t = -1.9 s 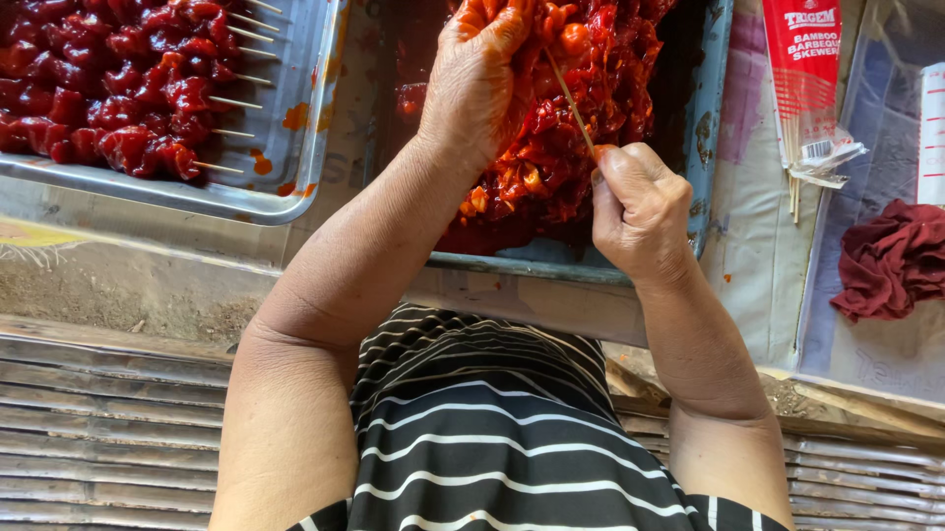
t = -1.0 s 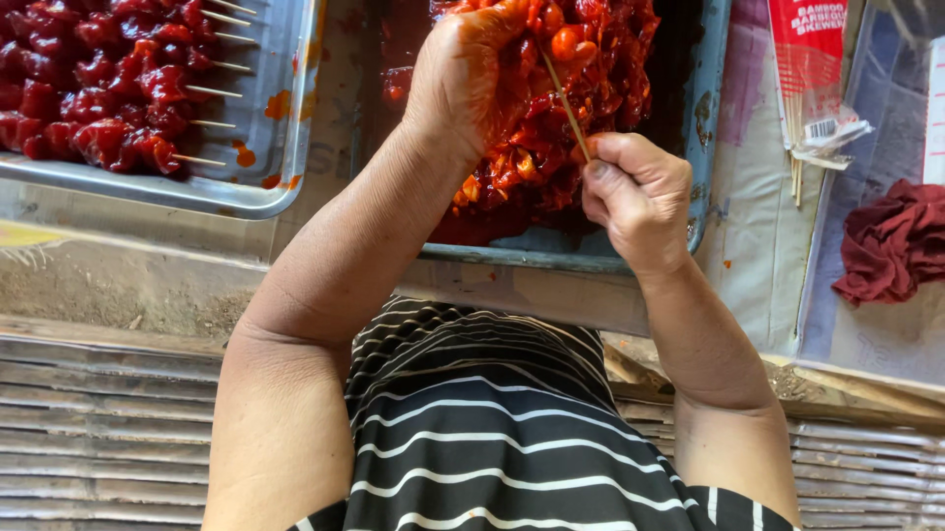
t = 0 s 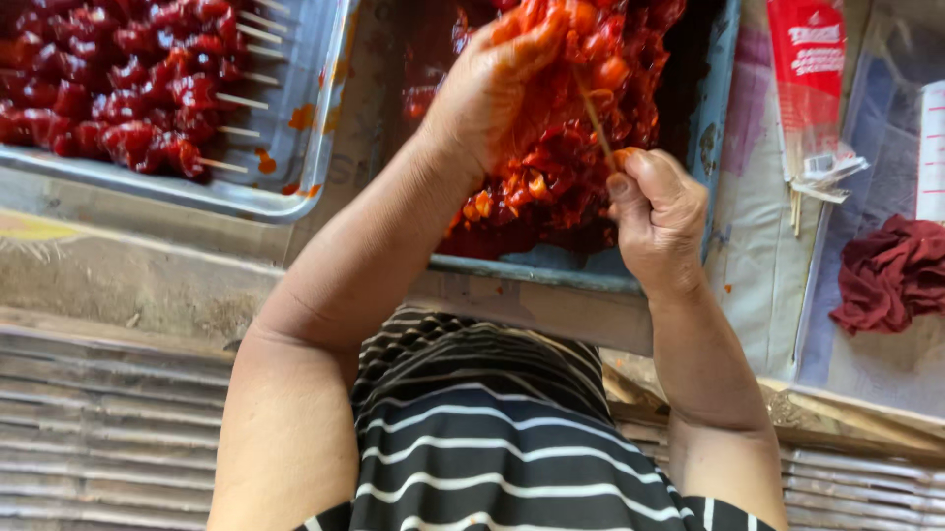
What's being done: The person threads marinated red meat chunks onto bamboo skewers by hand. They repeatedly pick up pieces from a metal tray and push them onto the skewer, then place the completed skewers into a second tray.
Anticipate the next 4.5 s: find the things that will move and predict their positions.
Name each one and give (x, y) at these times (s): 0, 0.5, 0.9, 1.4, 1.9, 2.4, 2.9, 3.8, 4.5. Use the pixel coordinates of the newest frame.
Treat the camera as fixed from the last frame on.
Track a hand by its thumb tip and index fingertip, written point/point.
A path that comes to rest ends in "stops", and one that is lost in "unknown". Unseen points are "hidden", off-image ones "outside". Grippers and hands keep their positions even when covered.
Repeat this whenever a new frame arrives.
bamboo skewer: (592, 112) (606, 97) (595, 103) (584, 107) (573, 108) (588, 103) (578, 109) (569, 116) (569, 124)
orange-red fatty meat chunk: (573, 24) (566, 13) outside (570, 9) (554, 16) (554, 10) (549, 23) (555, 30) (556, 27)
left hand: (553, 22)/outside (547, 4)/outside (549, 3)/outside (556, 18)/outside (544, 21)/(570, 10) (540, 16)/outside outside/(558, 6) outside outside
right hand: (611, 168)/(613, 162) (632, 162)/(639, 149) (627, 163)/(625, 154) (613, 166)/(605, 155) (601, 169)/(593, 155) (617, 163)/(613, 153) (609, 172)/(607, 155) (591, 173)/(585, 159) (584, 182)/(571, 175)

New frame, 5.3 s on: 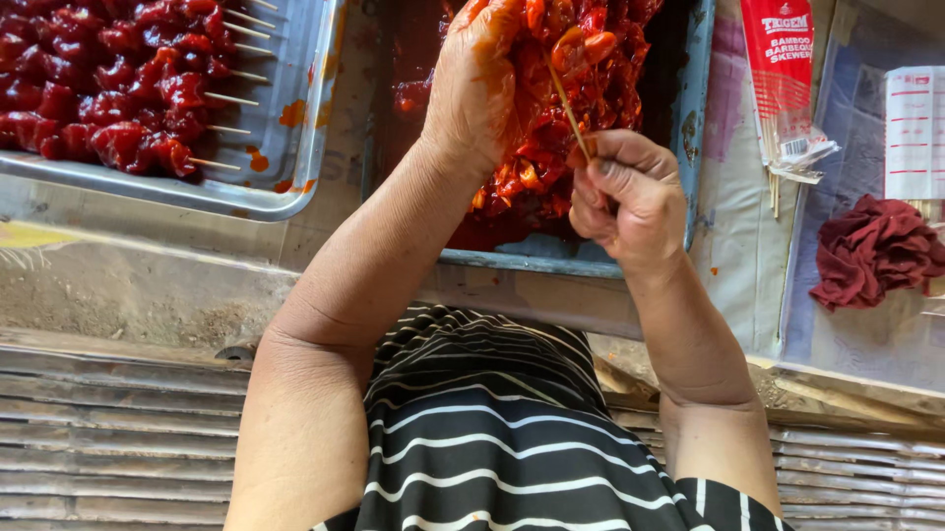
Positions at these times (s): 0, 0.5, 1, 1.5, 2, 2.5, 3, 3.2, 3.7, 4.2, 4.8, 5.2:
bamboo skewer: (567, 106) (561, 107) (567, 109) (557, 101) (575, 82) (588, 91) (558, 88) (555, 116) stops
orange-red fatty meat chunk: (540, 18) (536, 16) (559, 18) (532, 23) (581, 56) (586, 41) (555, 31) (526, 14) (507, 6) (523, 21) (536, 21) (529, 27)
left hand: (548, 25)/(563, 11) outside outside outside/(528, 0) (568, 31)/(601, 41) (568, 58)/(579, 24) (552, 44)/(566, 28) (520, 5)/(526, 2) outside outside/(517, 3) outside/(527, 9) outside
right hand: (575, 180)/(562, 165) (588, 171)/(581, 139) (595, 167)/(577, 168) (589, 162)/(586, 130) (592, 163)/(583, 154) (610, 158)/(599, 152) (586, 163)/(578, 151) (585, 178)/(584, 167) (588, 186)/(587, 176) (591, 176)/(589, 174) (577, 164)/(567, 155) (586, 170)/(578, 157)

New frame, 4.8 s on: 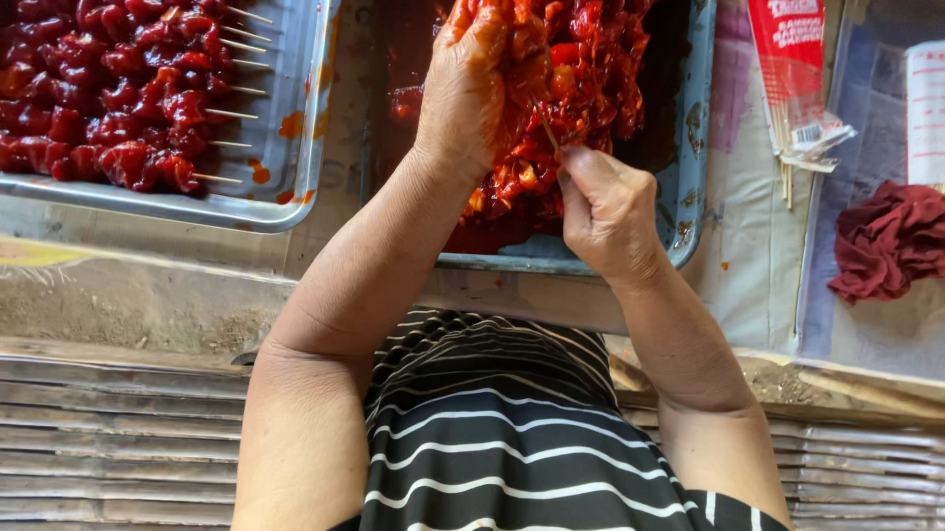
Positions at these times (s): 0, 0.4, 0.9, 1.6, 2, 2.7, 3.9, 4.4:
bamboo skewer: (545, 121) (544, 123) (545, 116) (534, 118) (539, 112) (530, 99) (538, 120) (553, 112)
left hand: (500, 4)/(510, 16) (480, 2)/outside (499, 14)/outside outside (496, 10)/outside outside (486, 2)/outside (502, 1)/outside

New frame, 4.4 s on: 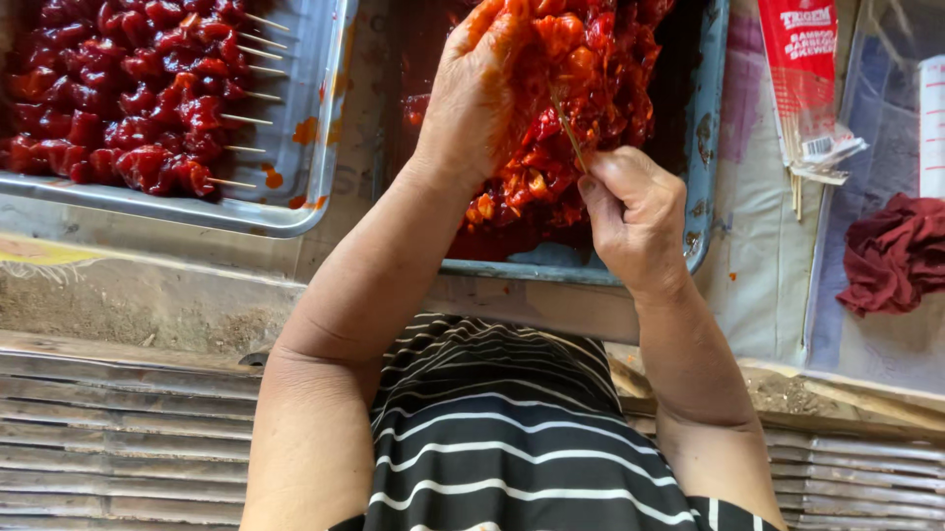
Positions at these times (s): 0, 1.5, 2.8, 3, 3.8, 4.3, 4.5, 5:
bamboo skewer: (565, 124) (700, 130) (590, 58) (626, 46) (581, 64) (564, 80) (564, 81) (551, 87)
orange-red fatty meat chunk: (552, 38) (703, 107) (633, 140) (655, 120) (619, 135) (611, 145) (609, 146) (588, 150)
red marinated meat chunk: hidden hidden hidden hidden (505, 1) (509, 0) (514, 2) (526, 23)
left hand: (520, 14)/outside (451, 153)/(459, 140) outside outside outside outside outside (507, 0)/outside
right hand: (588, 176)/(583, 164) (705, 137)/(691, 157) (645, 164)/(643, 154) (666, 146)/(663, 146) (635, 162)/(632, 154) (629, 171)/(623, 165) (624, 171)/(622, 165) (604, 179)/(601, 177)

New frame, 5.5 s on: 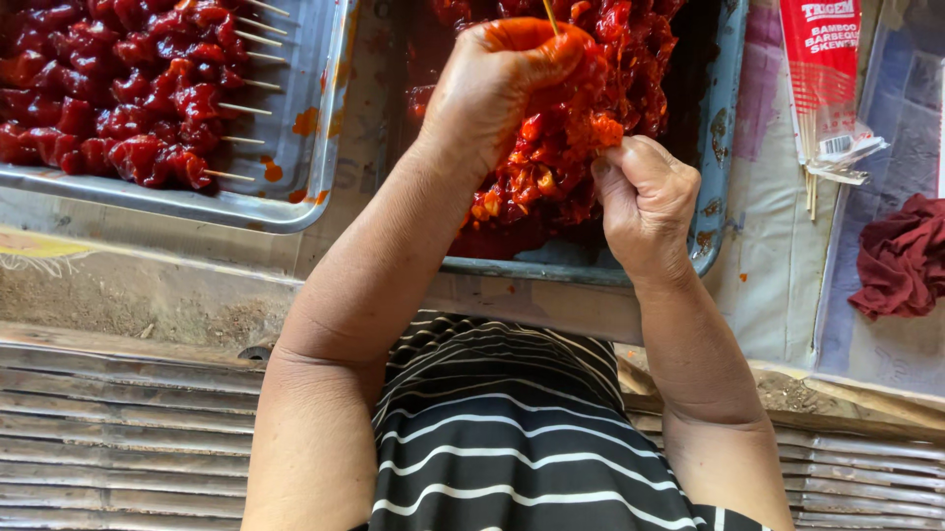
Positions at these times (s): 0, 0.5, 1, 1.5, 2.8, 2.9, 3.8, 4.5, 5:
bamboo skewer: (577, 77) (639, 58) (624, 68) (622, 74) (559, 70) (559, 70) (584, 73) (694, 48) (651, 61)
orange-red fatty meat chunk: (601, 131) (653, 108) (641, 117) (642, 125) (608, 144) (605, 146) (599, 129) (700, 92) (667, 111)
red marinated meat chunk: (579, 62) (641, 56) (625, 68) (625, 76) (584, 106) (582, 106) (587, 88) (693, 40) (654, 64)
red marinated meat chunk: hidden hidden hidden hidden outside outside (568, 9) (691, 0) (645, 25)
left hand: (567, 42)/(580, 33) (448, 36)/outside (416, 126)/(421, 105) (432, 122)/(438, 96) outside outside (549, 0)/outside outside (453, 30)/(474, 14)
right hand: (601, 157)/(600, 160) (657, 130)/(651, 127) (655, 141)/(648, 135) (652, 145)/(648, 141) (623, 166)/(624, 169) (618, 167)/(623, 175) (606, 154)/(599, 145) (698, 120)/(690, 141) (673, 135)/(671, 138)

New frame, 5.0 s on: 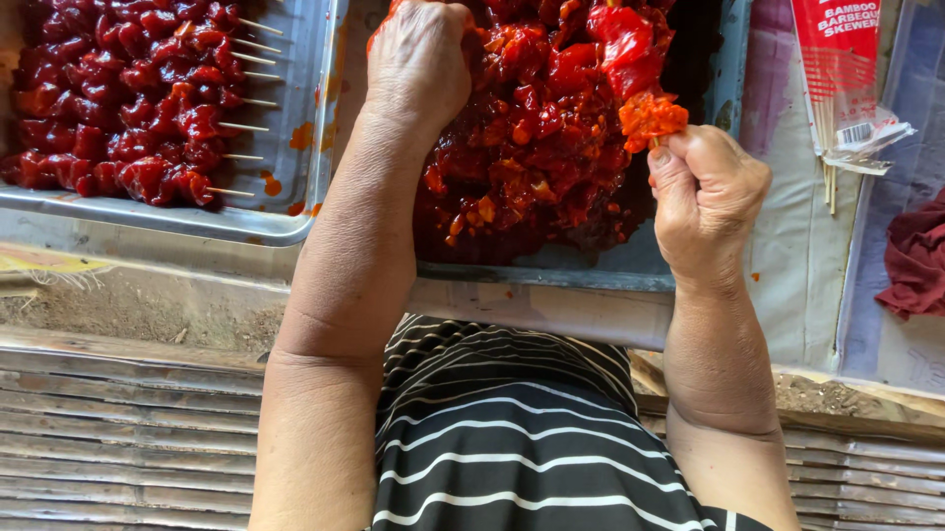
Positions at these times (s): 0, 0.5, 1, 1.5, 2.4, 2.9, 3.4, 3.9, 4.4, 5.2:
bamboo skewer: (632, 71) (609, 67) (613, 67) (572, 64) (573, 67) (545, 86) (545, 82) (544, 83) (542, 79) (536, 90)
orange-red fatty meat chunk: (651, 119) (635, 127) (641, 127) (619, 142) (619, 141) (602, 160) (600, 159) (593, 156) (585, 140) (580, 152)
red marinated meat chunk: (635, 74) (615, 83) (620, 84) (597, 104) (596, 105) (578, 127) (577, 126) (572, 123) (564, 110) (557, 122)
red marinated meat chunk: (623, 35) (604, 53) (610, 52) (579, 72) (578, 73) (557, 100) (557, 98) (554, 96) (547, 83) (538, 94)
left hand: (442, 47)/(461, 30) (461, 49)/(488, 9) (482, 16)/outside outside (461, 3)/outside unknown
right hand: (658, 143)/(656, 146) (647, 150)/(642, 149) (650, 150)/(646, 148) (632, 161)/(632, 159) (631, 161)/(631, 157) (616, 174)/(616, 173) (613, 175)/(616, 178) (606, 177)/(614, 185) (597, 160)/(607, 171) (592, 173)/(593, 175)

